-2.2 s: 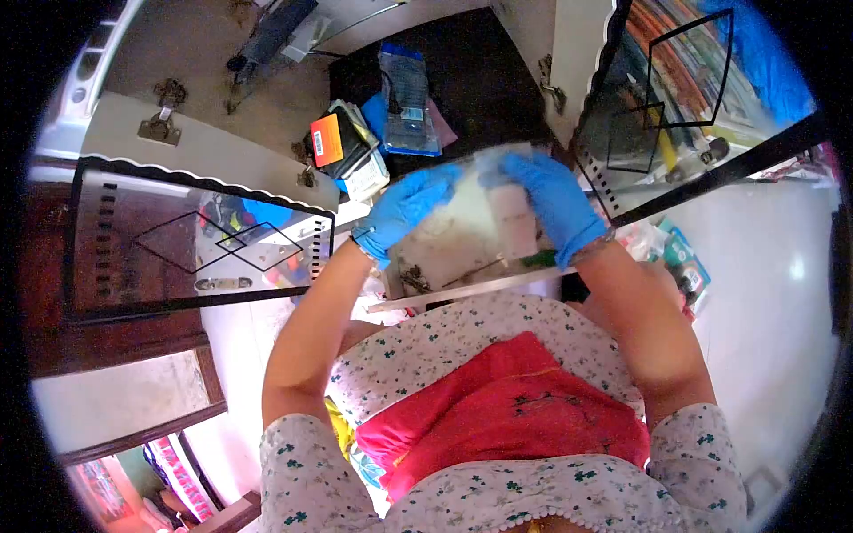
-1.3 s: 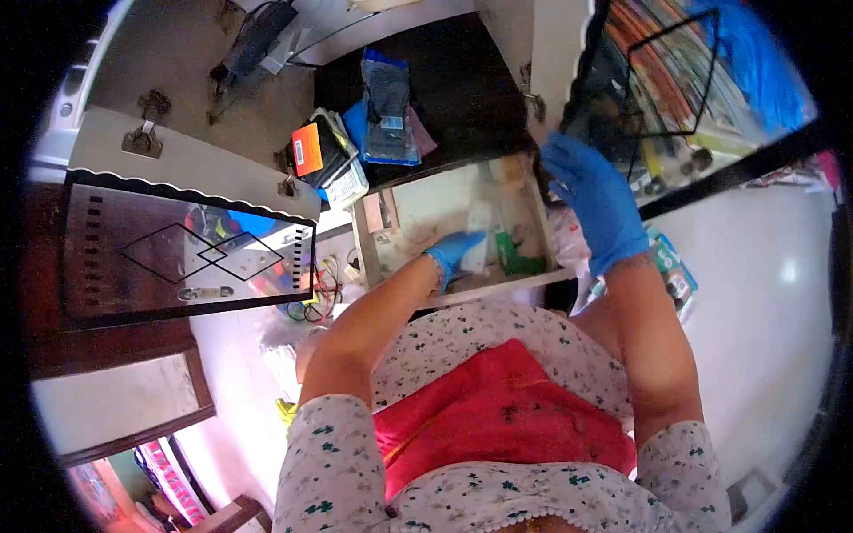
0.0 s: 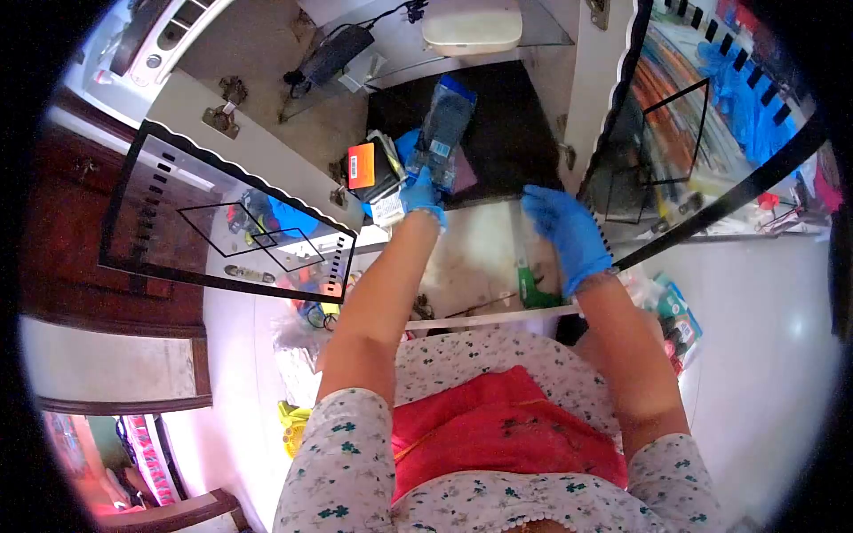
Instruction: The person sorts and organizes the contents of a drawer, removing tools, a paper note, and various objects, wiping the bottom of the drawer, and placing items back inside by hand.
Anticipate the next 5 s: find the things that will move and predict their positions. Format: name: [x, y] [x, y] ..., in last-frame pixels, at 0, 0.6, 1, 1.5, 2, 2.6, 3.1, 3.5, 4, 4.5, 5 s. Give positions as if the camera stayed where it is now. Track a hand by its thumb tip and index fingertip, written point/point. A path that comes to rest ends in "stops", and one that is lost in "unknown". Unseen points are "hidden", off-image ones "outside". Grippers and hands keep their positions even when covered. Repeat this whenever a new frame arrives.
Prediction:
clear plastic packet with blue header: [444, 131] [505, 199] [470, 243] [479, 279] [479, 276] [472, 265] [495, 253] [491, 239] stops
stack of orange card, black wallet and booklet: [368, 165] [368, 165] [368, 165] [368, 165] [368, 165] [368, 165] [368, 165] [368, 165] [368, 162] [376, 157] [353, 136]
left hand: [428, 160]/[430, 167] [448, 238]/[457, 239] [383, 301]/[387, 279] [390, 310]/[388, 293] [377, 295]/[399, 271] [460, 275]/[463, 282] [488, 238]/[483, 237] [484, 227]/[484, 216] [384, 195]/[367, 163] [391, 175]/[360, 143] [359, 156]/[334, 130]
right hand: [551, 193]/[535, 189] [535, 194]/[518, 197] [528, 209]/[522, 197] [557, 181]/[528, 180] [546, 218]/[517, 188] [581, 191]/[566, 178] [578, 191]/[565, 180] [560, 191]/[546, 181] [538, 199]/[526, 189] [520, 195]/[509, 190] [505, 209]/[495, 204]

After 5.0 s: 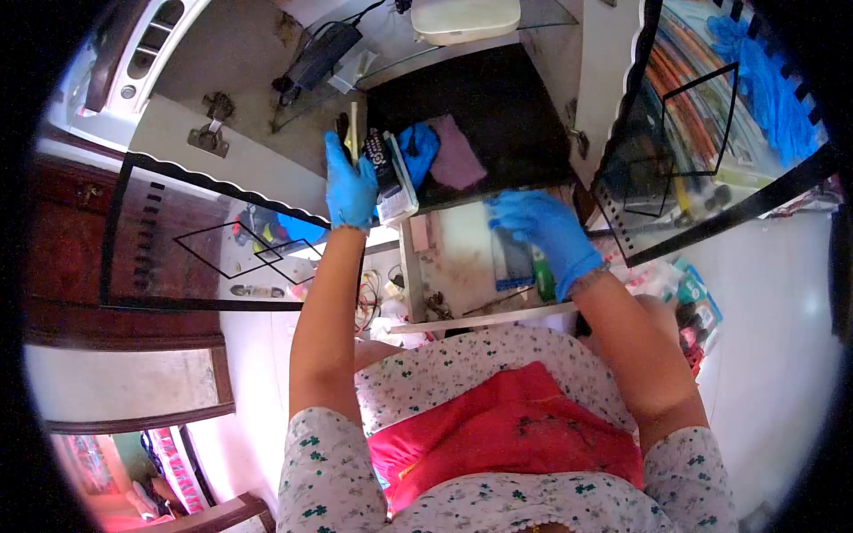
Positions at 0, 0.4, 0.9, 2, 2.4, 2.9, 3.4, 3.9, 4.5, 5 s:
stack of orange card, black wallet and booklet: [352, 140] [485, 213] [505, 222] [516, 217] [504, 215] [448, 276] hidden hidden [439, 284] [451, 303]
small bunch of metal keys: [437, 305] [437, 305] [437, 305] [437, 305] [437, 305] [437, 305] [457, 274] [489, 292] stops
left hand: [360, 160]/[331, 136] [502, 261]/[512, 217] [497, 244]/[479, 209] [490, 234]/[474, 191] [510, 224]/[481, 190] [445, 286]/[447, 258] [462, 282]/[447, 275] [454, 293]/[437, 279] [444, 286]/[442, 269] [449, 306]/[456, 289]
right hand: [517, 207]/[506, 202] [500, 215]/[480, 221] [516, 204]/[504, 200] [536, 187]/[505, 193] [526, 192]/[519, 191] [560, 181]/[541, 182] [569, 180]/[547, 182] [560, 177]/[535, 184] [553, 178]/[528, 187] [550, 181]/[524, 189]

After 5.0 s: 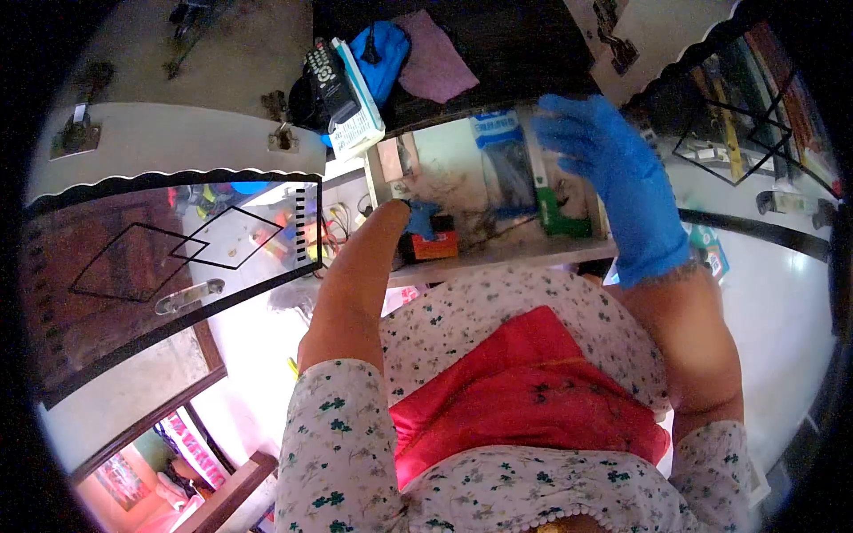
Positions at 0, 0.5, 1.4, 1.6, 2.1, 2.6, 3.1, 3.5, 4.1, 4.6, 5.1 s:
black remote control: [328, 79] [328, 79] [328, 79] [324, 76] [389, 137] [545, 128] [552, 132] [591, 150] stops
flat white and teal box: [356, 113] [356, 113] [356, 113] [356, 113] [356, 113] [356, 113] [356, 113] [356, 113] [326, 93] [306, 151] [462, 221]
left hand: [433, 246]/[439, 222] [458, 244]/[455, 212] [385, 142]/[382, 139] [354, 100]/[326, 106] [369, 173]/[385, 171] [551, 137]/[548, 144] [558, 155]/[560, 159] [490, 182]/[497, 166] [341, 129]/[319, 92] [288, 201]/[297, 174] [342, 264]/[348, 207]
right hand: [601, 105]/[550, 108] [600, 107]/[548, 112] [609, 98]/[563, 106] [617, 92]/[575, 98] [667, 90]/[615, 81] [664, 103]/[621, 90] [662, 105]/[615, 96] [632, 99]/[582, 95] [591, 93]/[547, 99] [547, 99]/[505, 121] [561, 132]/[525, 130]

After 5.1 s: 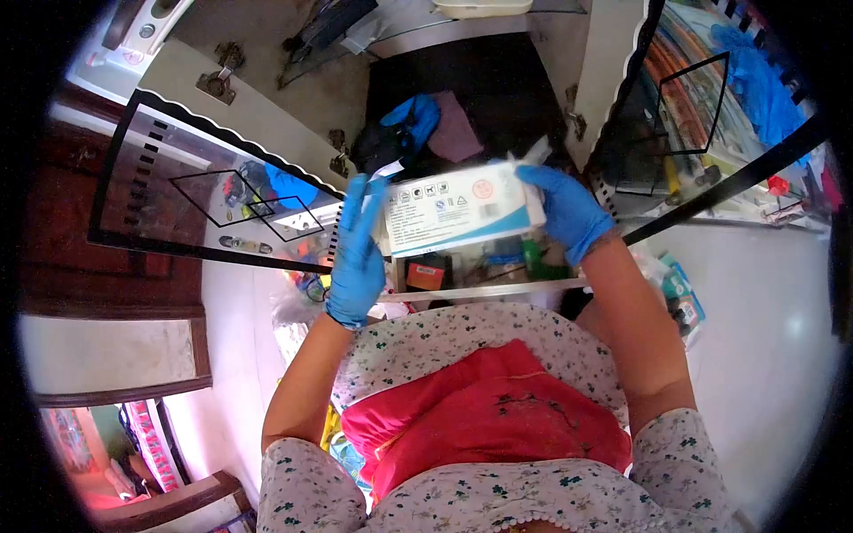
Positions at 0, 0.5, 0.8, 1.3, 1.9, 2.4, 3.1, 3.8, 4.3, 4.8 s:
flat white and teal box: [457, 208] [465, 198] [485, 244] [525, 264] [513, 266] stops
blue and black fabric bundle: [403, 131] [403, 131] [403, 131] [403, 131] [403, 131] [403, 131] [405, 124] [453, 225] [458, 208] [455, 199]
left hand: [377, 237]/[393, 195] [413, 207]/[418, 198] [449, 233]/[449, 233] [492, 271]/[485, 267] [481, 273]/[473, 270] [513, 262]/[522, 244] [404, 157]/[388, 134] [434, 225]/[436, 222] [431, 190]/[424, 182] [447, 225]/[457, 197]
right hand: [524, 170]/[505, 173] [569, 144]/[536, 146] [596, 150]/[569, 143] [582, 151]/[560, 142] [568, 151]/[541, 146] [568, 146]/[542, 143] [563, 150]/[536, 149] [567, 154]/[541, 152] [556, 151]/[534, 155] [556, 154]/[535, 153]

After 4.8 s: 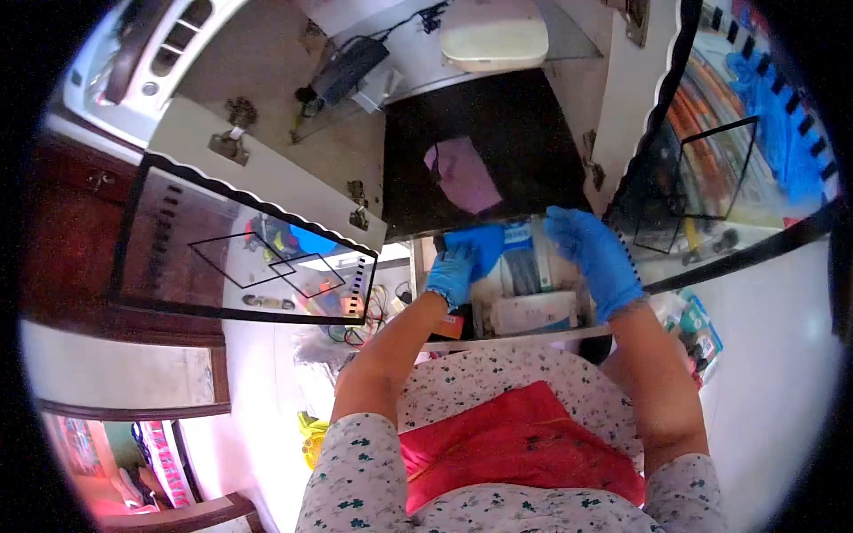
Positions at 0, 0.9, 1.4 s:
left hand: [466, 273]/[474, 244] [367, 96]/[381, 107] [458, 294]/[458, 289]

